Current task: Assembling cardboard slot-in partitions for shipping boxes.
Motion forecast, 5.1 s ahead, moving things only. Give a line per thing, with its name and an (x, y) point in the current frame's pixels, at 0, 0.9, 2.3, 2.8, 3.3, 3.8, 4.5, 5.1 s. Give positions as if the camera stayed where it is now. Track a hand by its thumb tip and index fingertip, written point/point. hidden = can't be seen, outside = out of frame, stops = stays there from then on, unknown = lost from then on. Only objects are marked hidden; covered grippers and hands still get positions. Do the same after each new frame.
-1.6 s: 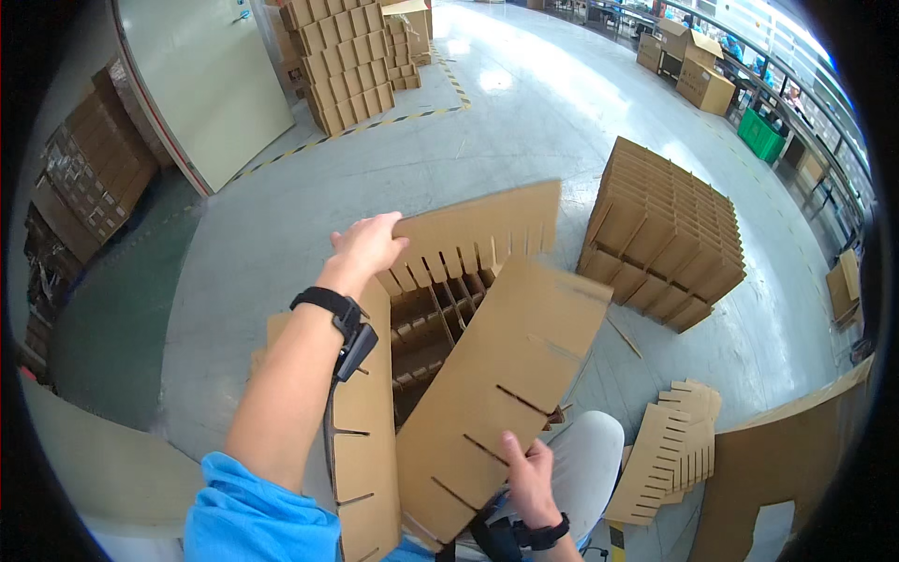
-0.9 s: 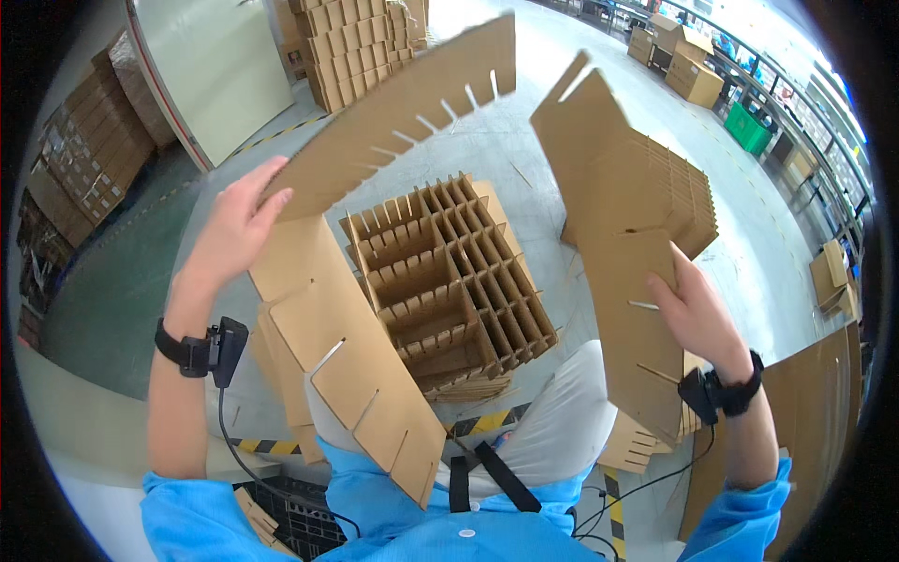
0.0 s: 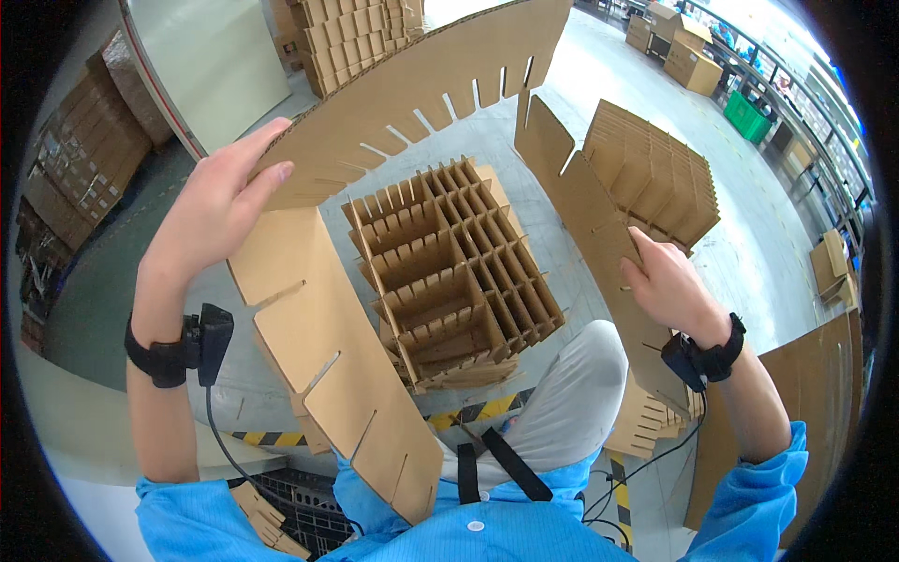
joined slotted cardboard partition frame: (393, 101) (412, 108) (431, 202) (420, 195) (421, 219) (411, 240) (373, 181) (430, 127)
cardboard strip with widely spaced slots: (601, 239) (596, 244) (576, 282) (568, 287) (556, 305) (555, 298) (560, 268) (527, 232)
left hand: (284, 168)/(281, 129) (324, 152)/(319, 114) (476, 146)/(483, 132) (458, 144)/(472, 129) (447, 180)/(456, 165) (447, 199)/(445, 171) (343, 263)/(328, 296) (327, 291)/(328, 286)
right hand: (630, 265)/(630, 242) (625, 265)/(626, 238) (602, 292)/(608, 282) (594, 298)/(599, 289) (580, 306)/(581, 293) (573, 297)/(584, 295) (562, 218)/(568, 219) (596, 207)/(582, 216)

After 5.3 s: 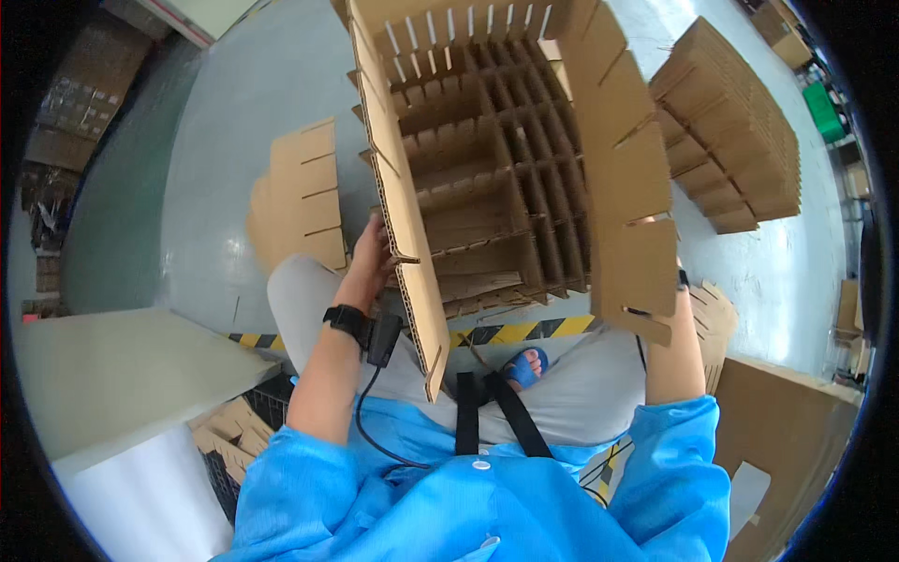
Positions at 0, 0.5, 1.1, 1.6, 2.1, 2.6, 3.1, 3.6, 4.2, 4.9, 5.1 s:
comb-slotted cardboard strip: (650, 404) (650, 404) (650, 404) (650, 404) (650, 404) (654, 359) (698, 367) (765, 142) (181, 440) (394, 255) (436, 219)
left hand: (364, 224)/(383, 224) (355, 167)/(381, 173) (357, 166)/(372, 168) (305, 317)/(290, 312) (306, 312)/(319, 308) (252, 320)/(262, 318) (177, 248)/(179, 241) unknown
right hand: (624, 202)/(608, 202) (636, 293)/(623, 284) (593, 240)/(584, 227) (650, 321)/(653, 303) (661, 310)/(663, 301) (623, 397)/(644, 413) (710, 406)/(719, 403) unknown

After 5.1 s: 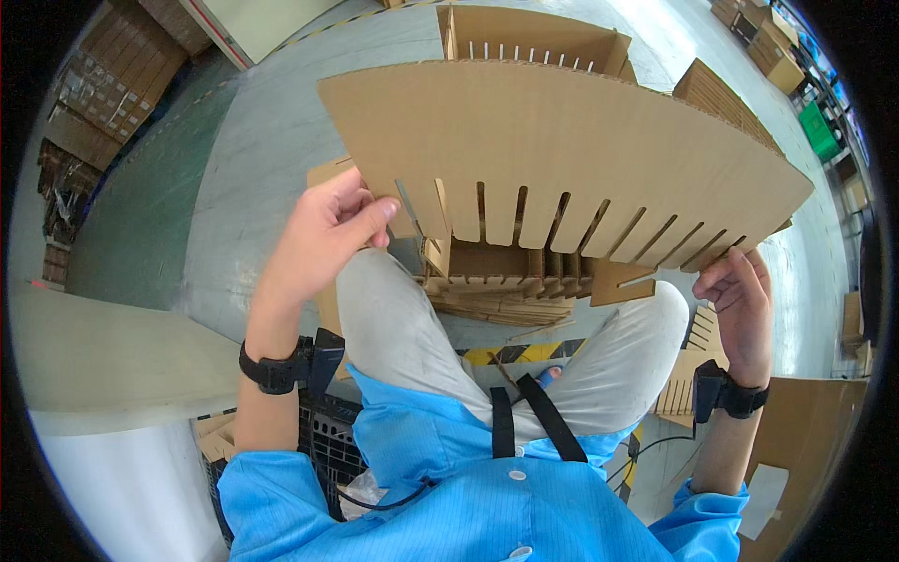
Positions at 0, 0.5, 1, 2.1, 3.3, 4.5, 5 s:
comb-slotted cardboard strip: (559, 166) (561, 180) (559, 183) (561, 180) (572, 167) (555, 153) (579, 153)
left hand: (391, 201)/(403, 180) (396, 219)/(406, 205) (399, 227)/(406, 219) (405, 230)/(414, 225) (400, 222)/(406, 212) (397, 231)/(381, 225) (455, 213)/(385, 166)

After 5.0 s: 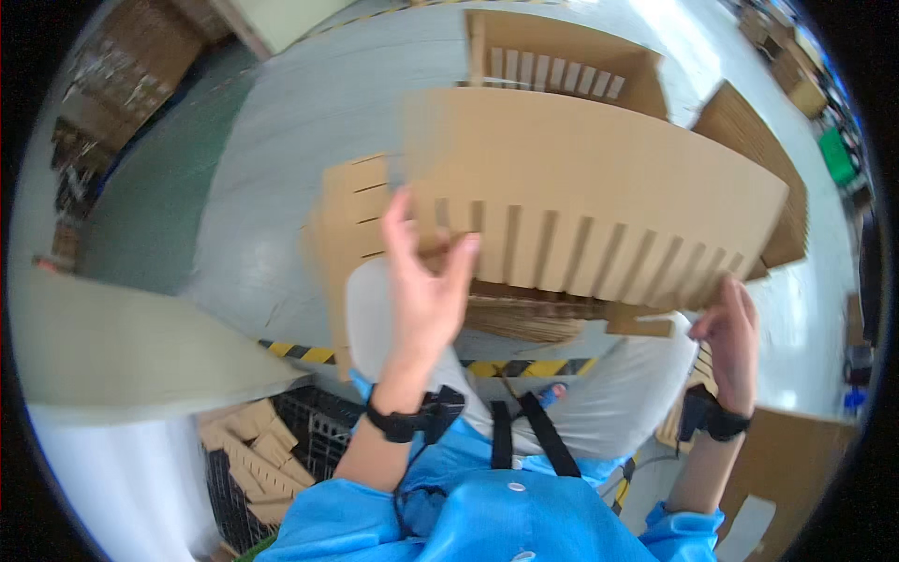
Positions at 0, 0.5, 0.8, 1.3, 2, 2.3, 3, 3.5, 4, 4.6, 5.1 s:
cardboard strip with widely spaced slots: (646, 98) (646, 98) (646, 98) (646, 98) (646, 98) (646, 98) (646, 98) (656, 197) (653, 189) (643, 182) (654, 188)
comb-slotted cardboard strip: (583, 197) (590, 261) (580, 329) (554, 219) (542, 227) (566, 239) (598, 259) (608, 291) (597, 273) (584, 263) (569, 273)
left hand: (469, 241)/(406, 193) (389, 273)/(351, 237) (383, 300)/(369, 280) (394, 244)/(392, 200) (388, 252)/(388, 218) (422, 266)/(427, 236) (610, 380)/(601, 331) (625, 337)/(617, 323) (629, 338)/(623, 321) (622, 338)/(615, 325) (598, 348)/(597, 343)
right hand: (729, 272)/(710, 289) (741, 333)/(718, 328) (716, 330)/(711, 313) (754, 338)/(734, 336) (735, 329)/(716, 328) (733, 325)/(715, 325) (724, 338)/(717, 327) (722, 320)/(716, 307) (717, 315)/(708, 305) (708, 321)/(699, 311) (699, 323)/(689, 315)

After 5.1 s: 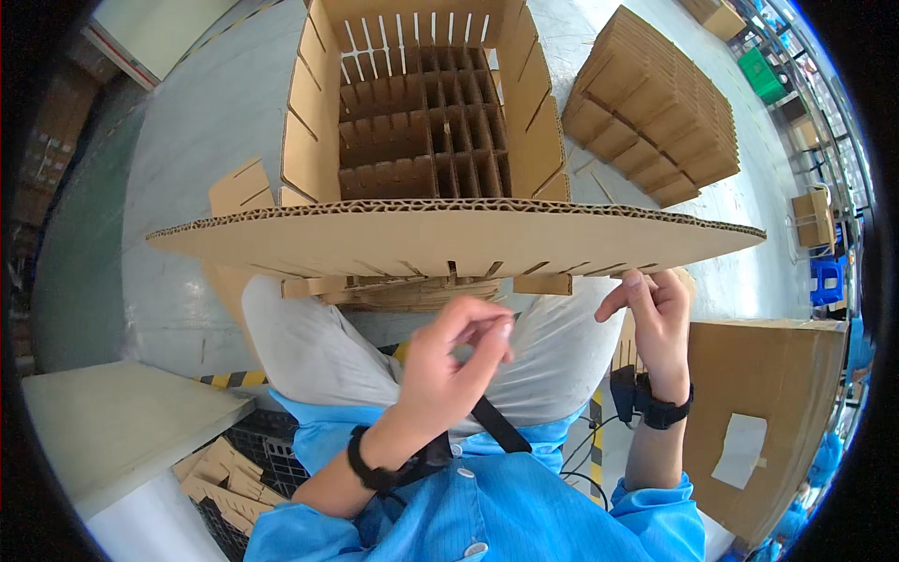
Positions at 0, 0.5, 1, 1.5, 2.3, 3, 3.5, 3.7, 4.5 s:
comb-slotted cardboard strip: (457, 242) (449, 225) (452, 254) (457, 254) (463, 262) stops
left hand: (499, 327)/(499, 320) (198, 271)/(202, 247) (159, 240)/(203, 229) (190, 238)/(215, 224) (199, 251)/(223, 236) (200, 253)/(226, 239) stops
right hand: (628, 273)/(615, 264) (668, 263)/(637, 253) (727, 257)/(629, 249) (697, 251)/(619, 270) (684, 254)/(609, 277) (674, 257)/(616, 273) (666, 261)/(617, 271) (666, 261)/(618, 272) unknown

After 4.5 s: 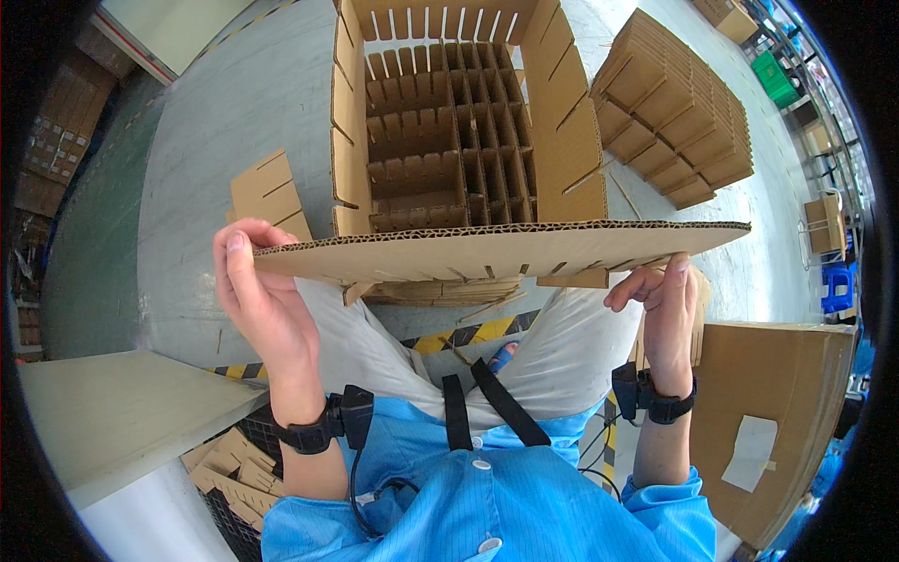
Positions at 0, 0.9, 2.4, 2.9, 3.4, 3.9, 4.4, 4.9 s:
comb-slotted cardboard strip: (501, 253) (487, 245) (487, 259) (462, 258) (461, 241) (422, 228) (422, 236) (491, 250)
left hand: (233, 237)/(261, 225) (234, 231)/(259, 221) (253, 244)/(280, 240) (241, 280)/(273, 243) (363, 267)/(334, 245) (379, 268)/(350, 253) (379, 280)/(371, 274) (561, 289)/(540, 269)

